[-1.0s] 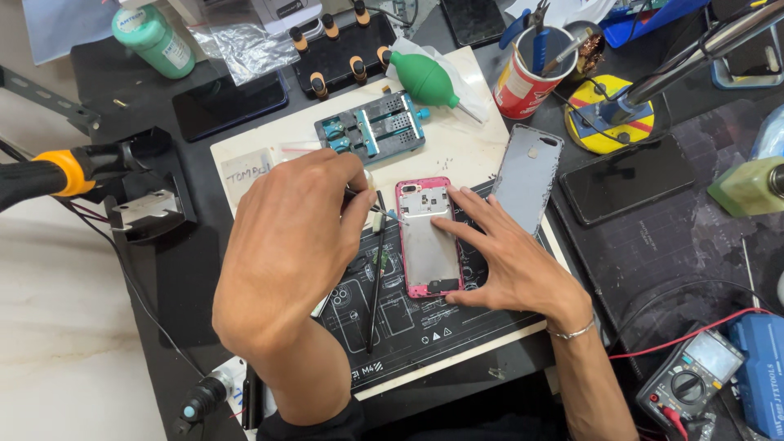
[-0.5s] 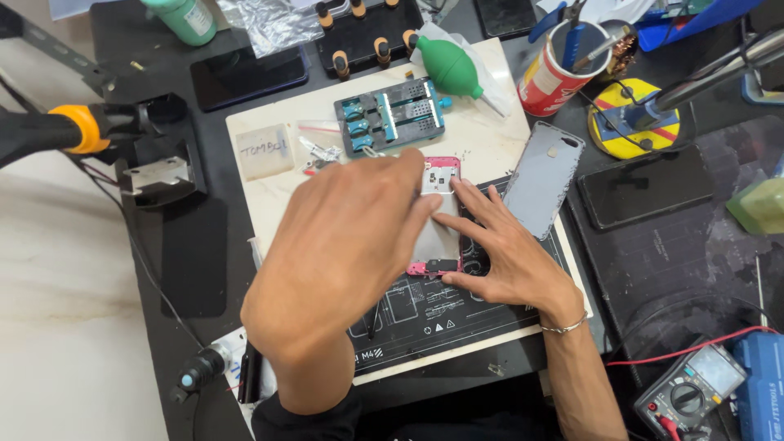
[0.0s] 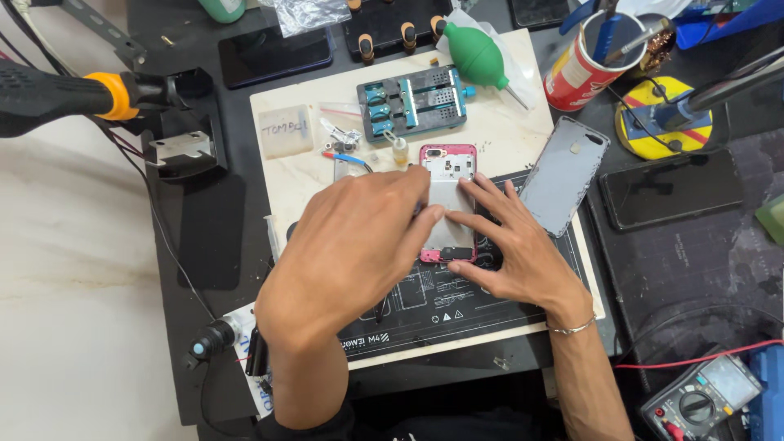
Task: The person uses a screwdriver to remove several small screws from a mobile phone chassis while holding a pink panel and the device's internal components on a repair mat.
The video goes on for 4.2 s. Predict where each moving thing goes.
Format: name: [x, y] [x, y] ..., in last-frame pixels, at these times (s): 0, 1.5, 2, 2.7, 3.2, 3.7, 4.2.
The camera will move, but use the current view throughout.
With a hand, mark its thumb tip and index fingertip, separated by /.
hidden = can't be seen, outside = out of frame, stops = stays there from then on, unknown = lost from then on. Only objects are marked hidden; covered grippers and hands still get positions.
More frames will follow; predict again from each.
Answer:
left hand: [436, 210]/[411, 202] [454, 221]/[424, 222] [429, 248]/[444, 205] [433, 250]/[438, 215] [430, 243]/[429, 229] [443, 244]/[446, 217] [433, 240]/[456, 190]

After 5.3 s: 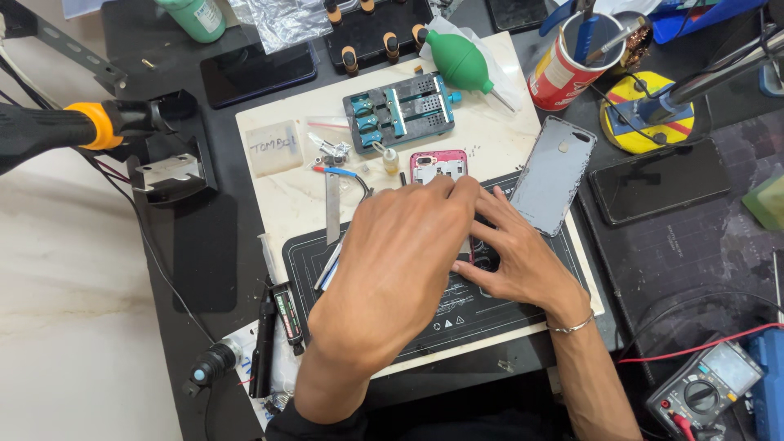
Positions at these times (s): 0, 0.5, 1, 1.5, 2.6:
left hand: [440, 241]/[453, 202] [431, 253]/[457, 193] [424, 239]/[436, 190] [419, 231]/[423, 189] [426, 256]/[444, 200]

